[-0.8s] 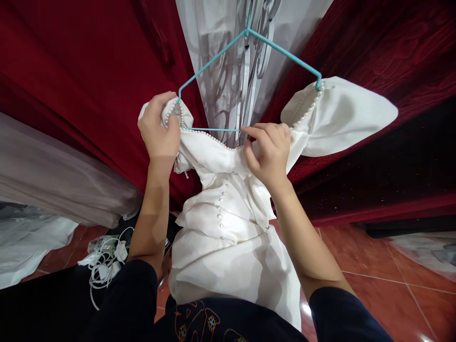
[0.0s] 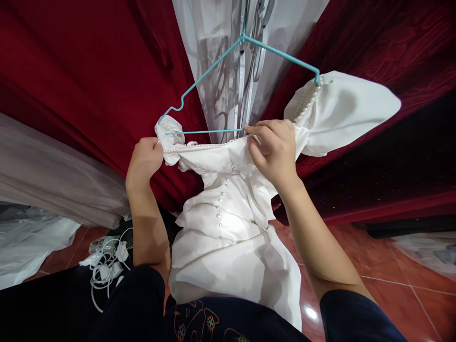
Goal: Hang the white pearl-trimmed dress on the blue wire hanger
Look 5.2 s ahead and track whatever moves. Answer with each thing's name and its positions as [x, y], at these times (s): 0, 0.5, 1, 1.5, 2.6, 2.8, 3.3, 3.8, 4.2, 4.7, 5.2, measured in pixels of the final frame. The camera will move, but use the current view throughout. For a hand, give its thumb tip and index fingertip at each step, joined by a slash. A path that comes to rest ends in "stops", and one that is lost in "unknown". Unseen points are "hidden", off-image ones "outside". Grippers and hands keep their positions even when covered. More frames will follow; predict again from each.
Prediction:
left hand: [160, 153]/[161, 159] [199, 137]/[212, 134] [211, 140]/[227, 135] [198, 138]/[216, 134] unknown
right hand: [251, 140]/[242, 132] [247, 144]/[237, 134] [300, 106]/[316, 73] [353, 105]/[345, 109] [267, 137]/[255, 130] [264, 138]/[254, 131] [266, 137]/[255, 130] [343, 123]/[371, 110] [384, 101]/[436, 74] [368, 38]/[374, 10] [244, 143]/[241, 128]

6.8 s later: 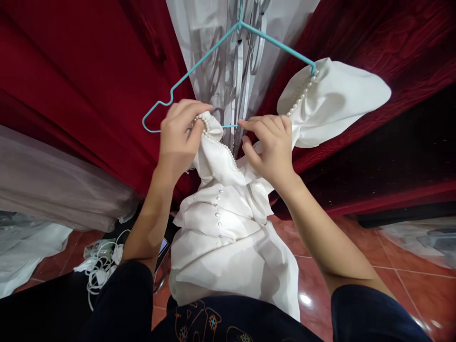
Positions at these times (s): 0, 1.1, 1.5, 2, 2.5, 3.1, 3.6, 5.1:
blue wire hanger: [241, 83] [229, 84] [242, 84] [249, 83] [248, 84] [248, 82] [235, 83] [240, 86]
left hand: [201, 121]/[215, 116] [193, 137]/[210, 135] [205, 137]/[223, 131] [190, 151]/[195, 149] [142, 80]/[141, 100] [225, 133]/[242, 130] [215, 134]/[234, 134] [142, 98]/[150, 87]
right hand: [245, 140]/[236, 127] [364, 92]/[362, 92] [286, 138]/[284, 129] [272, 129]/[263, 125] [271, 131]/[262, 128] [271, 132]/[261, 128] [377, 101]/[401, 92] [248, 141]/[238, 129]

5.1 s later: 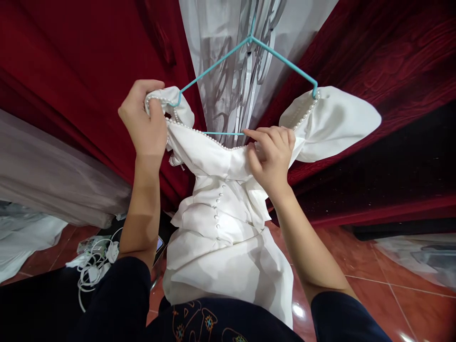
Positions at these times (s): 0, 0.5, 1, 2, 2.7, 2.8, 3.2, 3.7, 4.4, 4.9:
blue wire hanger: [248, 93] [244, 94] [249, 94] [250, 91] [259, 91] [257, 91] [257, 91] [256, 92] [246, 92] [246, 94]
left hand: [153, 98]/[161, 88] [176, 151]/[184, 150] [217, 137]/[229, 136] [215, 139]/[235, 135] [176, 140]/[169, 146] [163, 119]/[158, 132] [178, 69]/[178, 66] [227, 128]/[235, 118] [223, 139]/[245, 134] [222, 141]/[246, 136]
right hand: [252, 146]/[243, 134] [252, 147]/[242, 134] [255, 148]/[249, 130] [311, 145]/[298, 131] [282, 139]/[269, 128] [282, 140]/[268, 129] [279, 143]/[266, 131] [279, 141]/[267, 131] [398, 104]/[423, 88] [348, 63]/[350, 45]

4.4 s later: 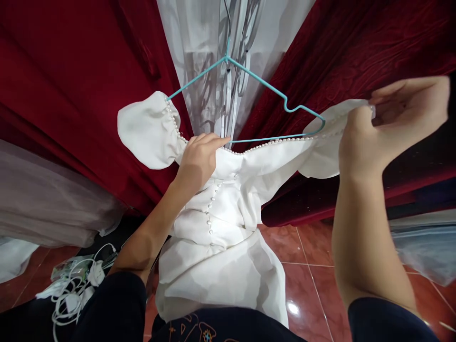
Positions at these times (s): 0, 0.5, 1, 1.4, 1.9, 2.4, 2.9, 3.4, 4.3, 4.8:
blue wire hanger: [228, 105] [228, 105] [229, 105] [228, 105] [230, 105] [228, 105] [233, 106] [226, 104] [236, 104] [237, 105]
left hand: [210, 147]/[230, 142] [209, 149]/[231, 143] [212, 150]/[233, 143] [208, 148]/[229, 142] [202, 134]/[209, 121] unknown
right hand: [350, 116]/[366, 104] [310, 83]/[309, 69] [304, 83]/[303, 71] [252, 133]/[245, 121] [231, 154]/[220, 141] [233, 152]/[221, 142] [236, 156]/[227, 142] [317, 102]/[311, 94] [258, 149]/[248, 143] [256, 149]/[247, 146]

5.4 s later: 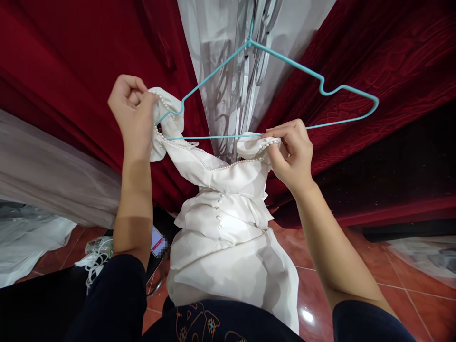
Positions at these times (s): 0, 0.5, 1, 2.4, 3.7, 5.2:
blue wire hanger: [251, 95] [250, 95] [249, 96] [240, 94] stops
left hand: [156, 102]/[145, 94] [162, 89]/[158, 75] [221, 119]/[235, 116] [224, 141]/[241, 137] unknown
right hand: [269, 142]/[262, 140] [270, 141]/[262, 142] [268, 140]/[262, 142] [317, 96]/[330, 104] [258, 142]/[243, 132] [297, 111]/[307, 89]

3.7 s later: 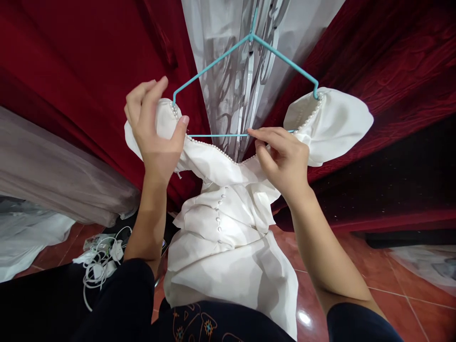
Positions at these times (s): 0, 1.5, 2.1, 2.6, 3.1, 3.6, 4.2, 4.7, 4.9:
blue wire hanger: [248, 92] [245, 90] [241, 92] [256, 93] [259, 93] [260, 93] [257, 90] [245, 93] [246, 94]
right hand: [261, 144]/[245, 133] [303, 112]/[314, 89] [325, 141]/[312, 137] [273, 141]/[267, 132] [275, 141]/[270, 142] [276, 140]/[271, 145] [314, 149]/[332, 130] [411, 63]/[413, 94] [355, 47]/[340, 65]

